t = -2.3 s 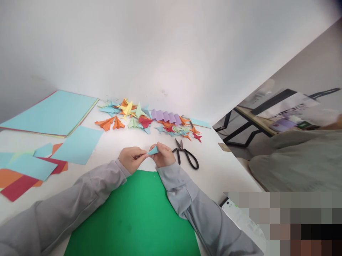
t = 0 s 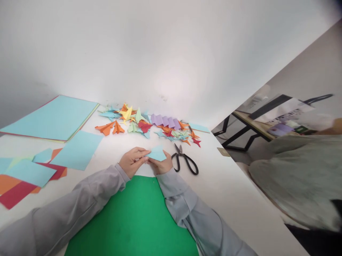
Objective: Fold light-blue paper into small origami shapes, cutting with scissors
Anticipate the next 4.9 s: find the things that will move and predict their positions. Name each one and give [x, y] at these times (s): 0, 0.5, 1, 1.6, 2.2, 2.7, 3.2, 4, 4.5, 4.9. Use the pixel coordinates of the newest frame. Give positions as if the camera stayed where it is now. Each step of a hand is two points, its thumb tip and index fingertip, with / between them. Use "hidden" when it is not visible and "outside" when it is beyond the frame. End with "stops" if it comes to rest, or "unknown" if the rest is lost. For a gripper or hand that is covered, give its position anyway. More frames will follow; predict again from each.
small light-blue origami plane: [157, 154] [154, 153] [154, 153] [152, 155] [147, 153] [141, 135] [126, 130] [131, 128] stops
light-blue rectangular paper sheet: [78, 150] [78, 150] [78, 150] [78, 150] [78, 150] [78, 150] [78, 150] [66, 149] [77, 136] [127, 150]
left hand: [147, 158]/[152, 152] [147, 160]/[148, 153] [144, 158]/[147, 153] [144, 158]/[145, 158] [141, 153]/[144, 154] [131, 147]/[136, 145] [127, 146]/[133, 144] [102, 146]/[99, 141] [97, 144]/[96, 149] [116, 134]/[116, 137]
right hand: [147, 158]/[150, 154] [148, 158]/[151, 152] [146, 158]/[156, 152] [146, 158]/[155, 154] [151, 157]/[154, 159] [149, 141]/[149, 145] [131, 134]/[132, 132] [158, 156]/[156, 154] [157, 158]/[154, 156] [158, 159]/[149, 157]

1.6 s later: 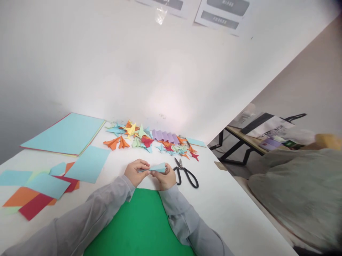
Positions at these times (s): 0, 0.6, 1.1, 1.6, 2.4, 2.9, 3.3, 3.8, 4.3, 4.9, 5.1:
small light-blue origami plane: [158, 168] [154, 166] [147, 149] [133, 145] [138, 143] stops
light-blue rectangular paper sheet: [89, 164] [89, 164] [89, 164] [89, 164] [80, 162] [91, 150] [140, 163] [150, 175] [156, 194] [152, 171] [150, 173]
left hand: [150, 171]/[150, 171] [146, 167]/[149, 167] [137, 161]/[141, 159] [133, 159]/[138, 157] [110, 159]/[107, 154] [106, 157]/[105, 162] [130, 149]/[129, 152] [146, 166]/[141, 163] [146, 173]/[143, 170] [141, 173]/[140, 157] [142, 178]/[145, 168]
right hand: [151, 171]/[159, 167] [155, 170]/[158, 172] [153, 155]/[153, 158] [136, 148]/[137, 146] [161, 169]/[159, 167] [161, 171]/[157, 169] [162, 172]/[154, 170] [158, 174]/[158, 175] [159, 176]/[158, 177] [165, 169]/[166, 160] [164, 170]/[162, 168]

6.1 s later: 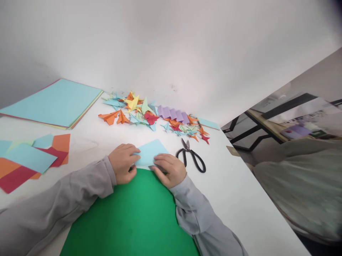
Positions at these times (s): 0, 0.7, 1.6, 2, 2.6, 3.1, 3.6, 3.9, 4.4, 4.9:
left hand: [135, 165]/[142, 160] [145, 172]/[150, 160] [148, 177]/[151, 161] [147, 176]/[151, 161] [147, 177]/[152, 160] [148, 177]/[153, 160] [148, 177]/[152, 160] [148, 178]/[149, 159] [149, 178]/[145, 159] [149, 178]/[145, 159]
right hand: [154, 166]/[153, 164] [155, 155]/[160, 165] [161, 156]/[156, 149] [160, 156]/[154, 150] stops

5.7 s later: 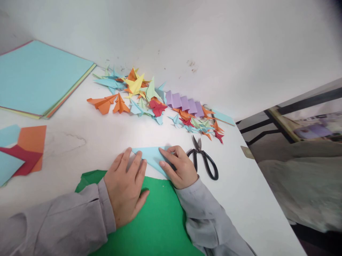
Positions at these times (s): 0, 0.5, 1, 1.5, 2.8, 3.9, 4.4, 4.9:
left hand: [149, 188]/[148, 162] [149, 188]/[148, 162] [149, 189]/[148, 162] [149, 189]/[148, 162] [150, 189]/[148, 162] [150, 182]/[150, 156] [151, 187]/[149, 157] [143, 184]/[147, 156]
right hand: [161, 161]/[158, 149] [161, 162]/[159, 148] [161, 161]/[158, 149] [160, 161]/[157, 149] [161, 162]/[158, 149] [158, 165]/[158, 148] [158, 168]/[160, 146] [135, 185]/[143, 163]

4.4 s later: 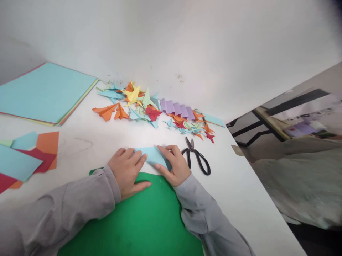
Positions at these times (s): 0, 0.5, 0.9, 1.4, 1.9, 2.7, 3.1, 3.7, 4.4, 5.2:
light-blue rectangular paper sheet: [152, 156] [154, 153] [153, 152] [154, 155] [153, 155] [153, 157] [153, 156] [150, 153] [143, 153] [148, 155]
left hand: [150, 181]/[148, 156] [143, 180]/[146, 155] [141, 178]/[145, 158] [141, 172]/[143, 157] [134, 160]/[135, 152] [128, 151]/[122, 148] [134, 157]/[135, 156] [141, 164]/[137, 166] [135, 164]/[133, 165] [147, 172]/[144, 172]
right hand: [155, 165]/[157, 146] [136, 181]/[143, 161] [136, 172]/[144, 162] [150, 173]/[152, 171] [157, 175]/[154, 173] [161, 179]/[162, 181] [159, 173]/[160, 170] [148, 165]/[144, 161] [158, 162]/[153, 155] [148, 168]/[143, 166]

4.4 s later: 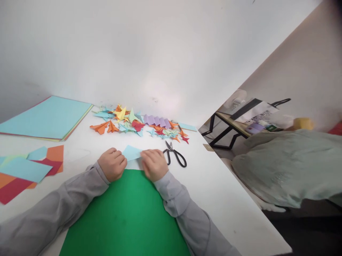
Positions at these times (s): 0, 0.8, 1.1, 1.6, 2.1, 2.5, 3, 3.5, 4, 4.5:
light-blue rectangular paper sheet: [132, 154] [136, 154] [137, 155] [149, 147] [131, 154] [131, 155] [135, 162] stops
left hand: [127, 161]/[125, 164] [135, 165]/[133, 167] [132, 165]/[129, 167] [127, 160]/[125, 164] [132, 156]/[130, 152] [133, 159]/[132, 150] [135, 160]/[136, 156] [136, 157]/[136, 156] [132, 158]/[135, 156] [129, 157]/[132, 153]
right hand: [144, 159]/[140, 155] [137, 165]/[133, 164] [144, 160]/[138, 160] [158, 152]/[152, 148] [140, 166]/[134, 163] [138, 168]/[135, 164] [141, 158]/[144, 158] [144, 157]/[145, 161] [145, 157]/[146, 161] [148, 157]/[148, 157]

